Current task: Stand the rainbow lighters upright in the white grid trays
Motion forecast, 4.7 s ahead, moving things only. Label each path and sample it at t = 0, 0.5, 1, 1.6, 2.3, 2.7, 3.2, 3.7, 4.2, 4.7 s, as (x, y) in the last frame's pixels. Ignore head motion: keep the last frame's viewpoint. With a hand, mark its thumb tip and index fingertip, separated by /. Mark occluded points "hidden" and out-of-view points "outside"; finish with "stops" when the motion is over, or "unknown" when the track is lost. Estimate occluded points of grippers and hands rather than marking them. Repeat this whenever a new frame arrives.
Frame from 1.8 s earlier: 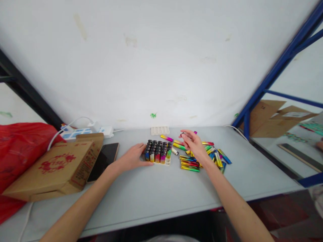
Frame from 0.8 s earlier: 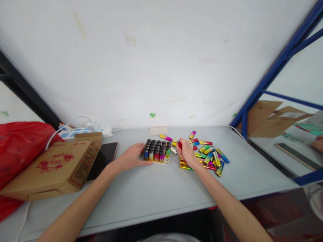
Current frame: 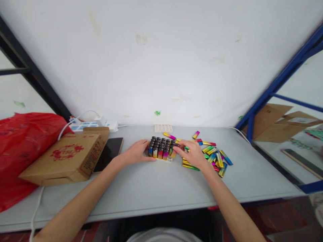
red and gold lighter: (178, 146) (172, 151) stops
green and gold lighter: hidden hidden hidden hidden hidden (204, 152) (193, 127) (182, 142) (188, 141) (181, 141)
right hand: (173, 147)/(175, 149) (169, 153)/(175, 155) (187, 138)/(186, 140) (201, 132)/(199, 131) (203, 153)/(203, 154) (200, 153)/(200, 151) (195, 126)/(193, 126) (181, 136)/(179, 140) (180, 137)/(186, 147) (177, 141)/(180, 148)

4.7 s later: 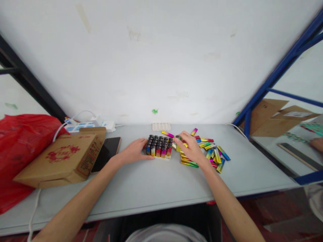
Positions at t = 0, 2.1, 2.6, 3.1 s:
white grid tray full of lighters: (159, 149) (153, 143) (166, 129) (171, 128)
white grid tray: (161, 126) (160, 127) (205, 120) (184, 137)
green and gold lighter: (178, 139) (180, 130) stops
left hand: (154, 159)/(152, 146) (150, 153)/(146, 144) (164, 137)/(159, 133) (168, 138)/(163, 133)
right hand: (174, 139)/(177, 145) (168, 129)/(167, 128) (211, 129)/(210, 128) (194, 144)/(192, 142)

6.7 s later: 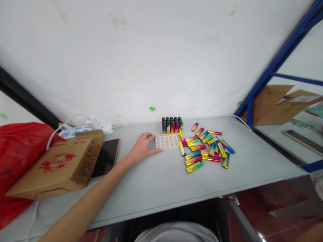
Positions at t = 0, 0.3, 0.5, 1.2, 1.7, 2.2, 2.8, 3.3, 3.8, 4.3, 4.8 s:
blue and gold lighter: (228, 146) (228, 146) (228, 146) (199, 117) (171, 127) (167, 130) (157, 136) stops
left hand: (162, 150)/(158, 138) (162, 149)/(158, 138) (162, 149)/(158, 138) (160, 151)/(156, 140) (161, 153)/(157, 141) (160, 154)/(158, 140) (160, 156)/(158, 142) (160, 154)/(157, 141) stops

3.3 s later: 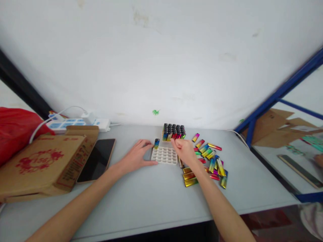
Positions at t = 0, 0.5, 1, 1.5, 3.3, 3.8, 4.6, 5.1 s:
red and gold lighter: (192, 150) (192, 150) (192, 150) (192, 149) (184, 144) (166, 149) (159, 147) (159, 147)
magenta and gold lighter: (195, 138) (195, 138) (195, 138) (195, 138) (195, 138) (195, 138) (195, 138) (189, 142)
right hand: (171, 140)/(180, 150) (195, 130)/(195, 130) (193, 149)/(191, 143) (191, 149)/(190, 144) (184, 134)/(180, 147) (165, 144)/(168, 150) (191, 137)/(189, 136) (191, 145)/(187, 142)

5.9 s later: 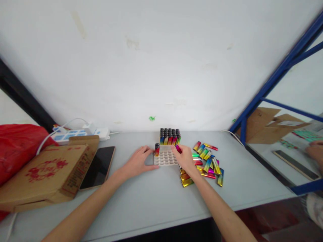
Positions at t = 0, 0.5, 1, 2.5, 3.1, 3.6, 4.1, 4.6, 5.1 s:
magenta and gold lighter: (178, 149) (172, 148) (162, 152) (157, 153) stops
blue and gold lighter: (221, 177) (221, 177) (221, 177) (221, 177) (221, 177) (220, 176) (225, 173) (178, 142) (172, 149)
right hand: (171, 145)/(177, 155) (168, 146)/(169, 152) (159, 151)/(161, 155) (203, 158)/(202, 161) (227, 154)/(222, 154) (221, 173)/(223, 164) (222, 171)/(226, 162) (175, 137)/(174, 140) (166, 146)/(171, 154)

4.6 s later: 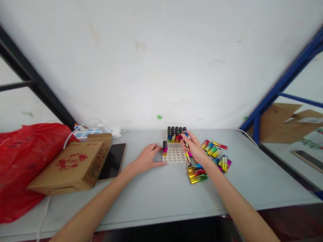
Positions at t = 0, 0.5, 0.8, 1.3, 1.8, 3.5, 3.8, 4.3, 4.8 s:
blue and gold lighter: (185, 139) (179, 146) (176, 145) (167, 150) (165, 153) stops
blue and gold lighter: (209, 147) (209, 147) (209, 147) (209, 147) (209, 147) (180, 145) (181, 149) (173, 152) (169, 154)
right hand: (182, 135)/(181, 138) (173, 143)/(178, 151) (171, 142)/(174, 149) (165, 150)/(168, 154) (167, 149)/(172, 153) (174, 141)/(177, 150) (175, 145)/(178, 155) (170, 149)/(173, 156) (165, 156)/(166, 157)

